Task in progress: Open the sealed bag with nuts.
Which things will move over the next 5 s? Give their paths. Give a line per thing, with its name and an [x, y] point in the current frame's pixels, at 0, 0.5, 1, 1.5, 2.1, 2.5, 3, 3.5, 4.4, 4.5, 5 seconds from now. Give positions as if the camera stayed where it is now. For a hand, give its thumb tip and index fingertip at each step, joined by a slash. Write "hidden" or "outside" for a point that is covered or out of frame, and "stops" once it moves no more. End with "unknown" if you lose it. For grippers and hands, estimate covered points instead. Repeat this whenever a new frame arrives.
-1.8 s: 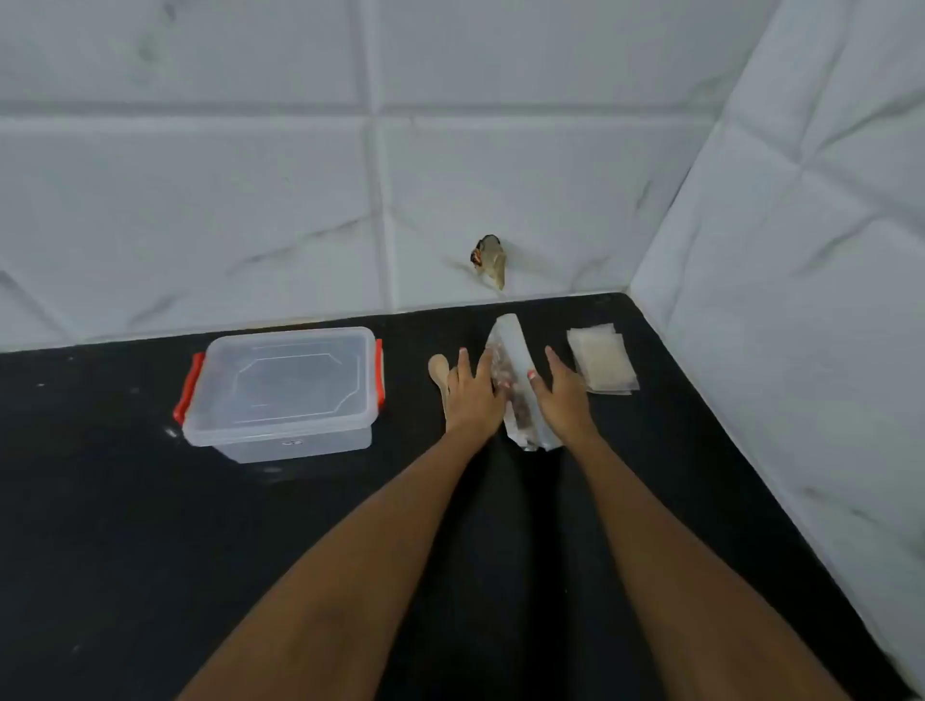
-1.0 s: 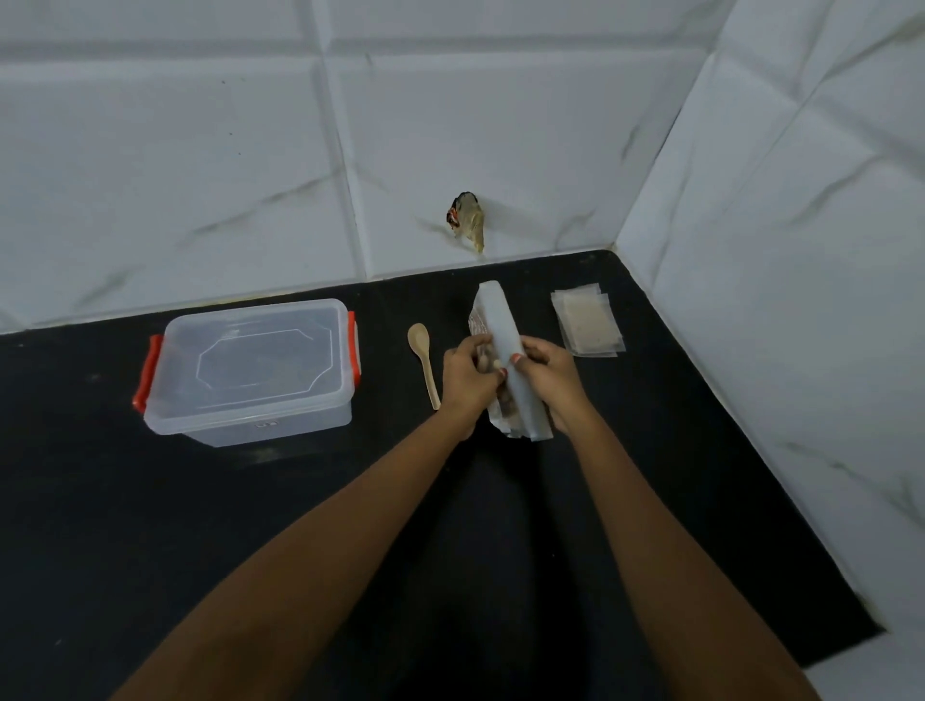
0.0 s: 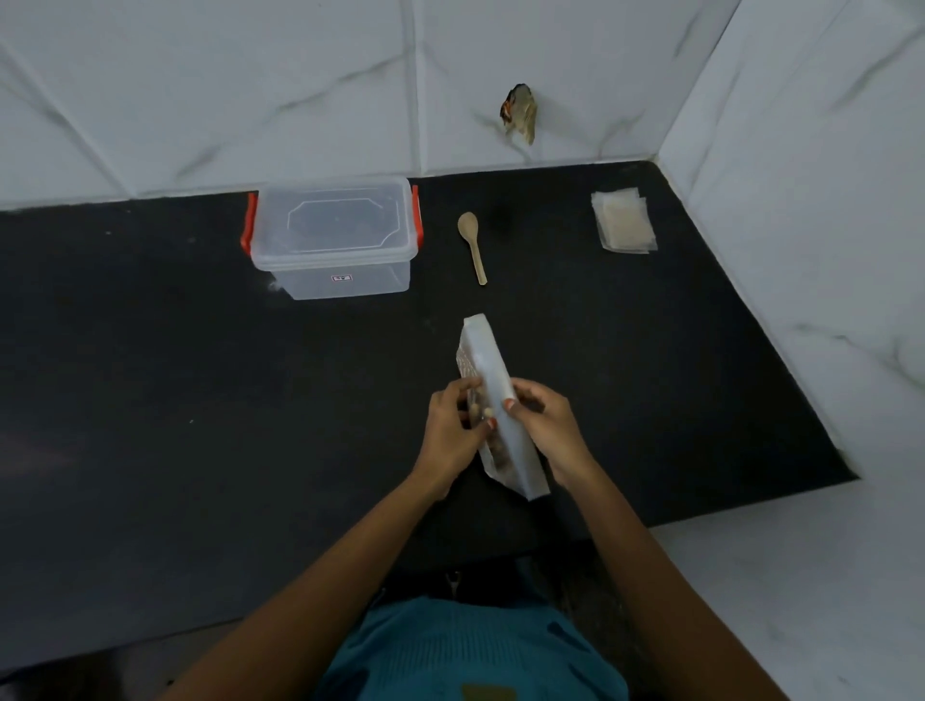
clear zip bag of nuts with blue seal: [499, 411] [492, 411] [495, 407] [484, 407] [476, 396] [480, 403] [485, 412] [490, 405] [494, 400] [500, 395] [506, 396]
left hand: [492, 422]/[482, 379] [489, 370]/[488, 377] [481, 384]/[488, 383] [474, 373]/[483, 376] [469, 353]/[475, 357] [469, 355]/[451, 351] [465, 362]/[476, 358] [475, 368]/[477, 360] [479, 367]/[480, 363] [467, 370]/[468, 365] [414, 363]/[408, 366]
right hand: [507, 399]/[501, 379] [494, 392]/[492, 386] [497, 403]/[495, 395] [483, 390]/[493, 374] [465, 389]/[473, 382] [476, 388]/[485, 380] [467, 378]/[479, 363] [488, 370]/[483, 360] [501, 359]/[496, 364] [540, 350]/[534, 349] [619, 333]/[614, 319]

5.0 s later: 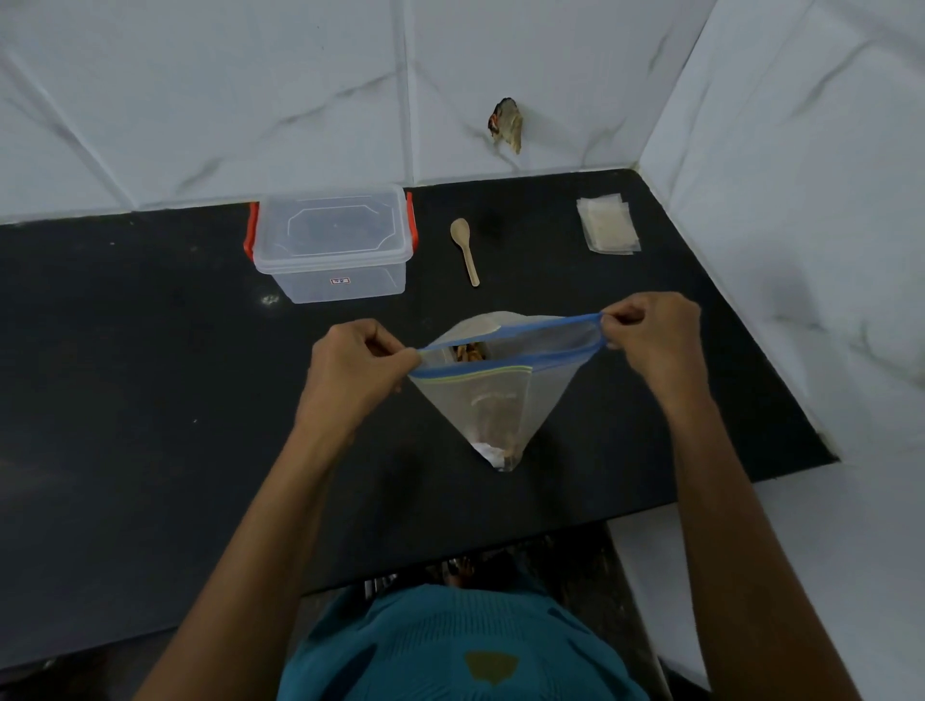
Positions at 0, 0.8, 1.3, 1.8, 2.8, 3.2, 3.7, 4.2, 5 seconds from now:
clear zip bag of nuts with blue seal: [500, 383] [497, 373] [512, 372] [514, 383] [507, 380] [515, 375] [514, 394] [517, 372] [513, 389]
left hand: [413, 351]/[407, 354] [459, 261]/[460, 247] [435, 329]/[427, 327] [433, 341]/[426, 339] [420, 328]/[431, 330] [451, 345]/[448, 326] [460, 381]/[463, 388] [446, 363]/[450, 344] [440, 349]/[432, 327]
right hand: [605, 321]/[600, 309] [535, 404]/[551, 377] [589, 323]/[585, 307] [596, 370]/[622, 354] [628, 366]/[621, 342] [599, 371]/[616, 344] [582, 395]/[579, 392] [610, 385]/[599, 361] [602, 365]/[602, 355]

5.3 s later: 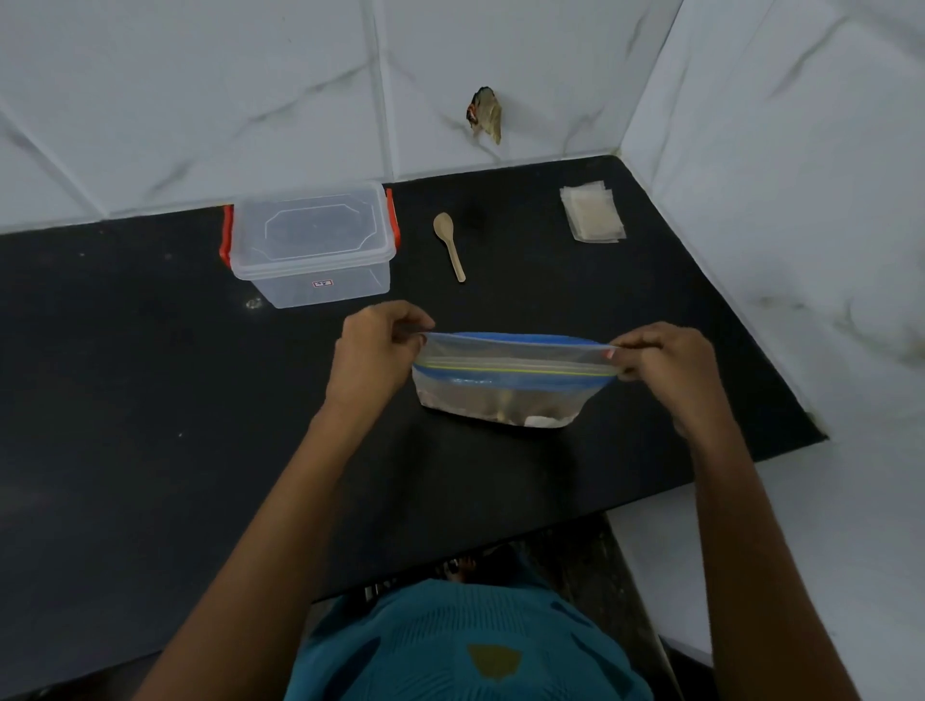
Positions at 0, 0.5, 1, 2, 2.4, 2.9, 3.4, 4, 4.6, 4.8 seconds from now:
clear zip bag of nuts with blue seal: [507, 379] [508, 380] [511, 387] [529, 370] [529, 367] [530, 362] [528, 362] [523, 367] [531, 374] [529, 377]
left hand: [415, 326]/[430, 314] [423, 326]/[418, 313] [436, 340]/[438, 354] [442, 360]/[451, 358] [447, 347]/[454, 341] [464, 330]/[467, 360] [460, 343]/[468, 345] [429, 329]/[470, 334] [456, 342]/[468, 344] [461, 362]/[444, 354]
right hand: [604, 348]/[603, 342] [607, 341]/[597, 340] [603, 369]/[591, 373] [617, 358]/[610, 342] [610, 358]/[629, 346] [600, 359]/[596, 379] [596, 359]/[590, 355] [594, 359]/[578, 356] [603, 367]/[582, 352] [590, 377]/[582, 364]

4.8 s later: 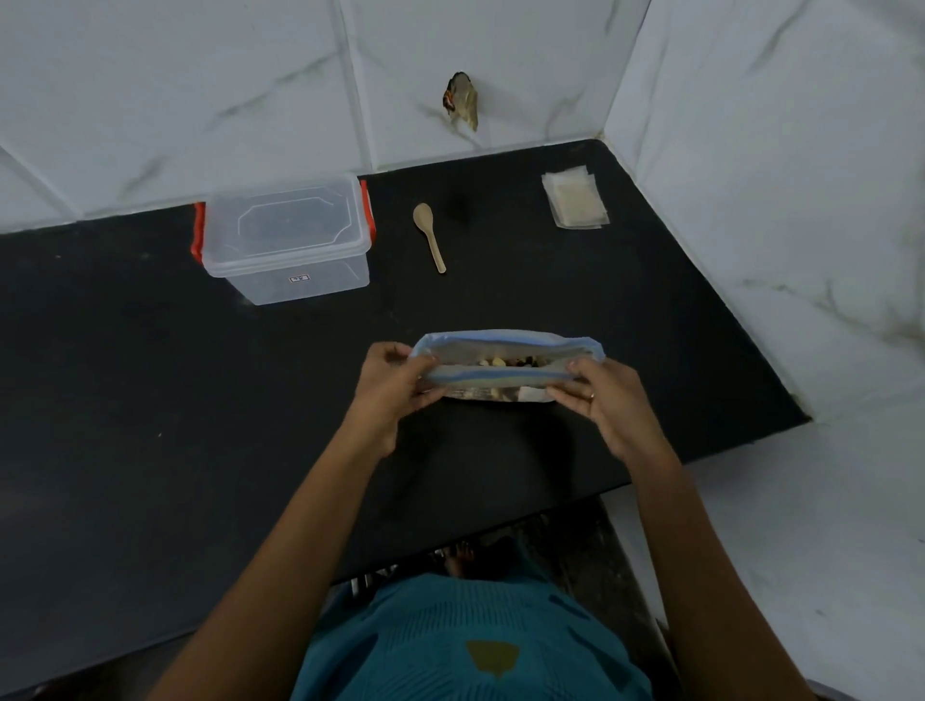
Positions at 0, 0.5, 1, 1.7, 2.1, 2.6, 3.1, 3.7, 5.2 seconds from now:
clear zip bag of nuts with blue seal: [504, 367] [501, 365] [501, 359] [498, 354] [496, 354] [499, 358] [503, 349] [510, 353] [503, 360]
left hand: [434, 354]/[418, 346] [435, 330]/[438, 316] [435, 321]/[436, 306] [436, 320]/[452, 321] [433, 337]/[436, 338] [426, 333]/[431, 341] [431, 333]/[435, 331] [431, 340]/[441, 333] [402, 346]/[453, 345]
right hand: [566, 365]/[558, 352] [583, 350]/[591, 336] [580, 349]/[581, 327] [556, 319]/[565, 307] [572, 332]/[571, 310] [576, 350]/[567, 352] [575, 341]/[571, 338] [581, 356]/[582, 337] [571, 363]/[547, 349]

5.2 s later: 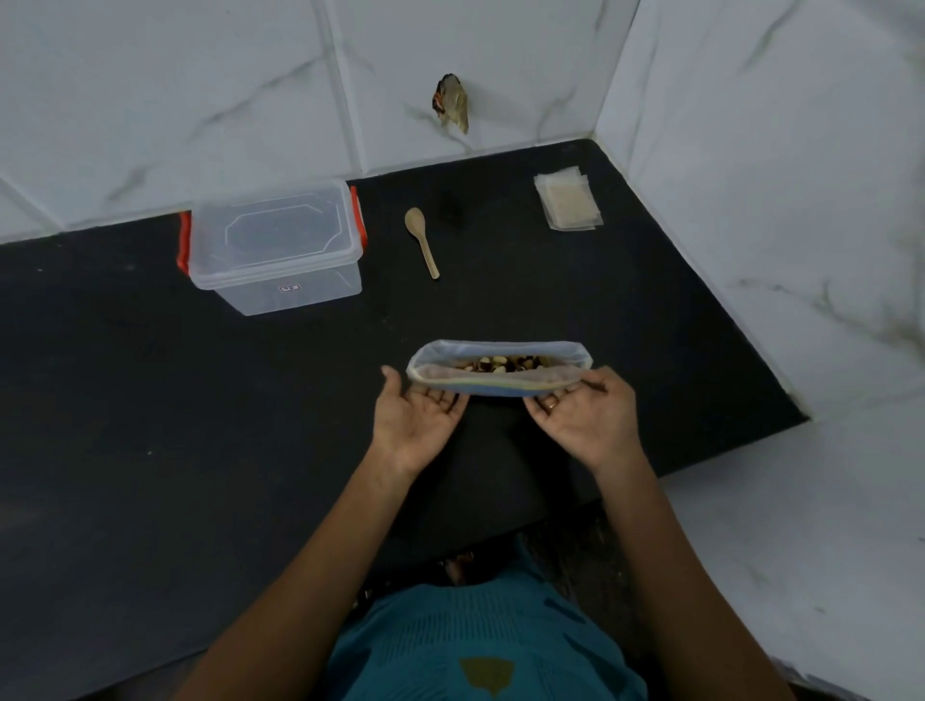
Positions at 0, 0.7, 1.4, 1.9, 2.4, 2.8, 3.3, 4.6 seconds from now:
left hand: [397, 357]/[449, 354] [435, 387]/[418, 360] [426, 348]/[428, 333] [434, 346]/[444, 358] [441, 353]/[456, 341] [434, 364]/[438, 370] [431, 343]/[442, 349] [455, 384]/[453, 384]
right hand: [568, 370]/[544, 356] [575, 383]/[589, 363] [584, 358]/[576, 347] [573, 363]/[564, 344] [582, 361]/[582, 337] [572, 372]/[571, 380] [574, 373]/[572, 361] [556, 391]/[553, 392]

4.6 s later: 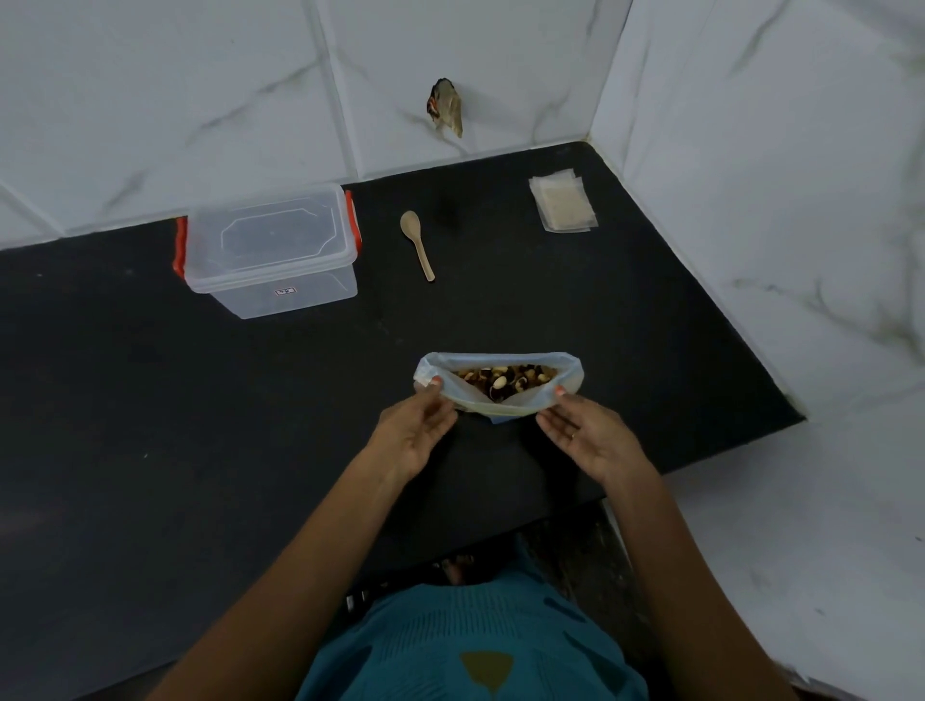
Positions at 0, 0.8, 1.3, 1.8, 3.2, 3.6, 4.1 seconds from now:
left hand: [448, 385]/[446, 386] [458, 386]/[455, 377] [446, 385]/[416, 366] [411, 376]/[409, 355] [434, 355]/[443, 362] [432, 355]/[445, 350] [421, 369]/[418, 383]
right hand: [549, 392]/[546, 393] [540, 388]/[542, 382] [561, 375]/[583, 359] [568, 379]/[568, 373] [562, 377]/[558, 352] [551, 369]/[565, 355] [558, 379]/[557, 383]

